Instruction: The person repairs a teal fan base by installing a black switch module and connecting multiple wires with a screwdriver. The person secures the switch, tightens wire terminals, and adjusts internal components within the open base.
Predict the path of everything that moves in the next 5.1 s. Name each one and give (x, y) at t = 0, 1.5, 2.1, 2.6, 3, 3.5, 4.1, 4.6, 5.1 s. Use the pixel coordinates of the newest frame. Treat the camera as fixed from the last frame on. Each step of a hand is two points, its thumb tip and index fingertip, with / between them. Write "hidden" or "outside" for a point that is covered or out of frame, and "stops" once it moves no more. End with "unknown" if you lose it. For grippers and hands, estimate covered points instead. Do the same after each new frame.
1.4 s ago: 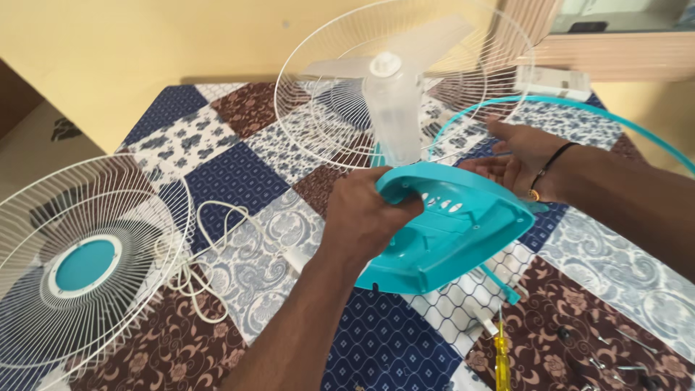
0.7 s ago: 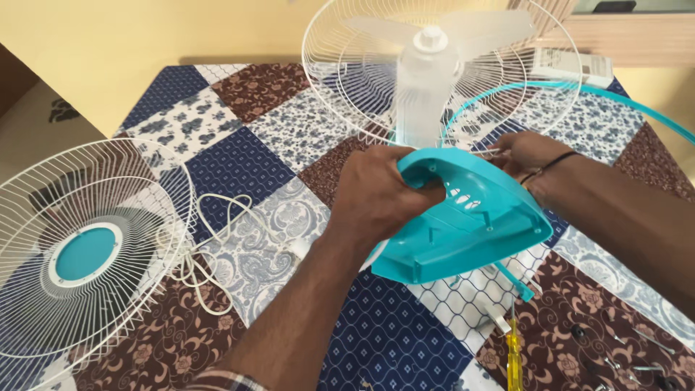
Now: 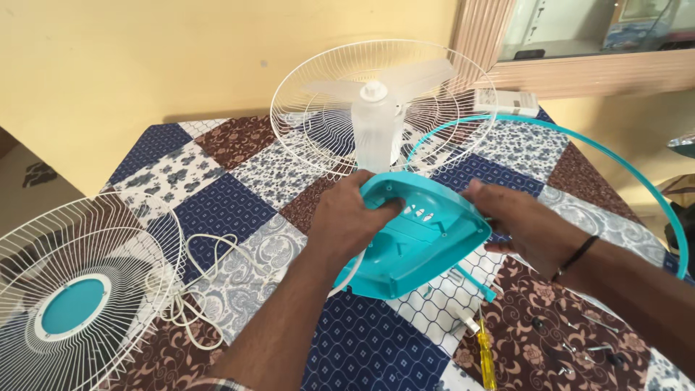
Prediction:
table fan with teal base: (413, 228) (322, 257) (322, 257) (322, 257) (322, 257) (322, 257) (397, 238) (364, 238) (335, 242)
black switch module with white buttons: hidden (291, 316) (298, 324) (304, 311) (383, 291) (411, 275) (464, 282) (428, 254) (377, 251)
left hand: (400, 206)/(382, 187) (290, 331)/(288, 288) (293, 349)/(293, 317) (311, 329)/(299, 305) (371, 324)/(356, 279) (401, 298)/(372, 263) (429, 192)/(431, 177) (381, 200)/(397, 183) (325, 221)/(349, 192)
right hand: (474, 185)/(456, 205) (402, 350)/(412, 334) (436, 346)/(440, 334) (418, 322)/(429, 305) (377, 343)/(397, 281) (413, 297)/(405, 299) (480, 301)/(466, 306) (446, 270)/(434, 270) (395, 268)/(389, 256)

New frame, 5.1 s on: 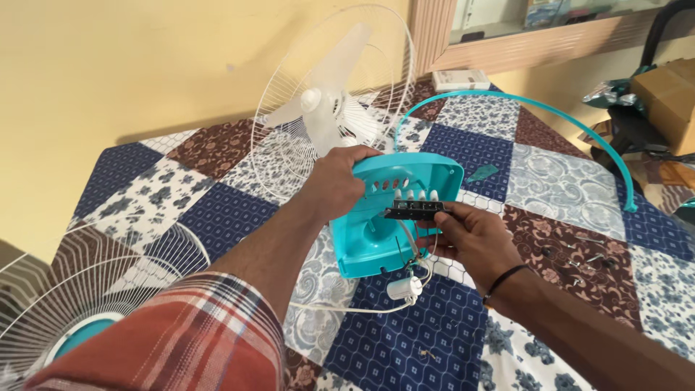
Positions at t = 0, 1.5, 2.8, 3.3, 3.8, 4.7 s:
black switch module with white buttons: (416, 207) (407, 214) (386, 198) (383, 194) stops
left hand: (366, 187)/(381, 158) (373, 201)/(378, 161) (367, 212)/(368, 167) (368, 210)/(367, 166) (364, 212)/(363, 165) (367, 217)/(360, 172)
right hand: (439, 216)/(425, 210) (430, 215)/(419, 216) (410, 195)/(408, 195) (409, 191)/(411, 192) (406, 190)/(421, 190) (406, 193)/(414, 195)

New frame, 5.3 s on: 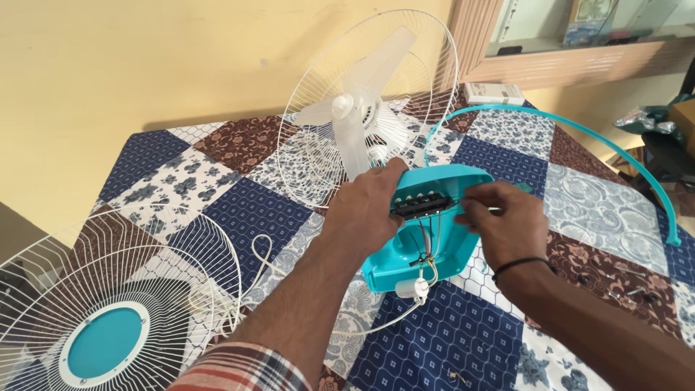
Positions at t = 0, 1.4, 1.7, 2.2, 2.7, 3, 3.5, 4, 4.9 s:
black switch module with white buttons: (421, 204) (410, 196) (409, 198) (405, 195) (404, 196) (404, 198) (404, 195) (415, 193) (408, 191)
left hand: (400, 220)/(400, 178) (390, 210)/(375, 165) (388, 209)/(377, 166) (382, 209)/(375, 159) (367, 210)/(372, 163) (370, 212)/(372, 164) (376, 212)/(371, 163) (418, 212)/(404, 154) (411, 207)/(396, 163)
right hand: (467, 203)/(467, 198) (443, 206)/(449, 156) (441, 204)/(451, 159) (437, 201)/(446, 162) (435, 203)/(445, 162) (434, 203)/(445, 164) (433, 204)/(445, 169) (433, 205)/(446, 170) (622, 280)/(623, 270)

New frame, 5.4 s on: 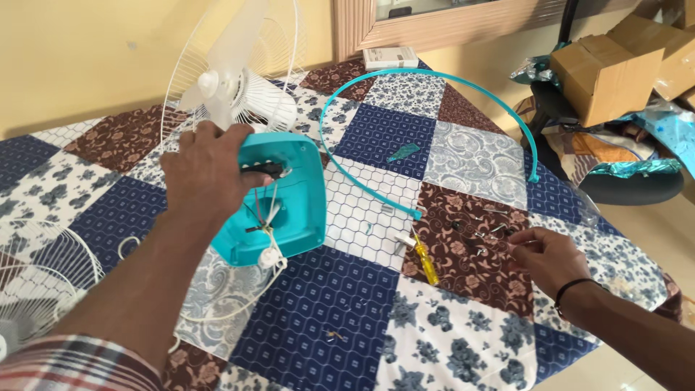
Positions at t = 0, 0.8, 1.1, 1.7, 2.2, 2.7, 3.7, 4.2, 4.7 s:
black switch module with white buttons: (261, 169) (252, 172) (257, 171) (261, 172) (275, 173) stops
small metal screw: hidden hidden hidden (483, 232) (444, 186) (348, 176) (300, 177) stops
left hand: (271, 184)/(248, 135) (264, 188)/(245, 144) (267, 188)/(246, 138) (272, 188)/(253, 137) (288, 187)/(264, 133) (280, 186)/(260, 143) (268, 187)/(251, 147) stops
right hand: (512, 249)/(511, 244) (498, 237)/(489, 235) (489, 238)/(482, 237) (489, 224)/(490, 229) (451, 184)/(451, 182) (351, 174)/(351, 177) (306, 184)/(310, 177) (304, 182)/(308, 177) (305, 176)/(303, 184)

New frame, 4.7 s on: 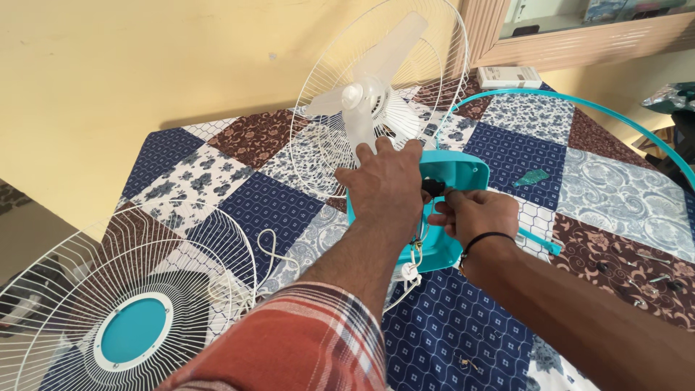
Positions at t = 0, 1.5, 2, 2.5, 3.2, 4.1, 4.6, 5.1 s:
table fan with teal base: (426, 209) (428, 208) (428, 206) (429, 209) (412, 208) (402, 208) (364, 201) (364, 201)
black switch module with white buttons: (431, 187) (432, 188) (432, 186) (433, 188) (418, 186) (413, 186) (379, 189) (379, 189)
left hand: (417, 202)/(408, 158) (418, 204)/(408, 158) (419, 203)/(406, 157) (425, 204)/(406, 158) (420, 202)/(398, 157) (434, 208)/(398, 149) (538, 181)/(515, 127) (623, 268)/(611, 248)
right hand: (449, 192)/(443, 200) (451, 195)/(448, 205) (450, 202)/(446, 202) (450, 196)/(453, 199) (529, 233)/(529, 233) (561, 242)/(561, 241) (661, 266)/(659, 265) outside

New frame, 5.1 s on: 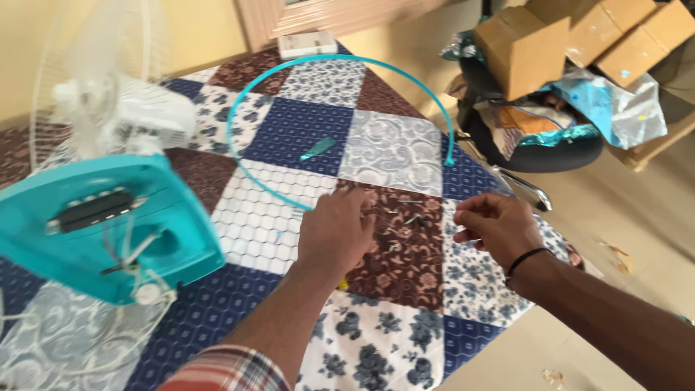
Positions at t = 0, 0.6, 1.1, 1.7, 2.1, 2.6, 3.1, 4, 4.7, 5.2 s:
table fan with teal base: (103, 217) (103, 217) (103, 217) (103, 217) (103, 217) (103, 217) (103, 217) (103, 217) (154, 219) (156, 213)
black switch module with white buttons: (96, 211) (96, 211) (96, 211) (96, 211) (96, 211) (96, 211) (96, 211) (96, 211) (129, 205) (132, 200)
small metal screw: hidden hidden hidden hidden (400, 219) (344, 185) (216, 220) (67, 302) (143, 242) (192, 221)
left hand: (370, 219)/(362, 202) (398, 233)/(401, 213) (383, 229)/(392, 213) (404, 243)/(399, 230) (397, 220)/(392, 218) (342, 187)/(337, 184) (200, 227)/(203, 217) (46, 320)/(19, 287) (46, 228)/(14, 170) (87, 238)/(56, 178)
right hand: (459, 214)/(459, 216) (475, 215)/(472, 214) (464, 228)/(460, 228) (459, 230)/(457, 231) (462, 225)/(459, 225) (369, 195)/(367, 197) (237, 222)/(235, 218) (89, 295)/(100, 293) (144, 245)/(156, 246) (196, 226)/(205, 225)

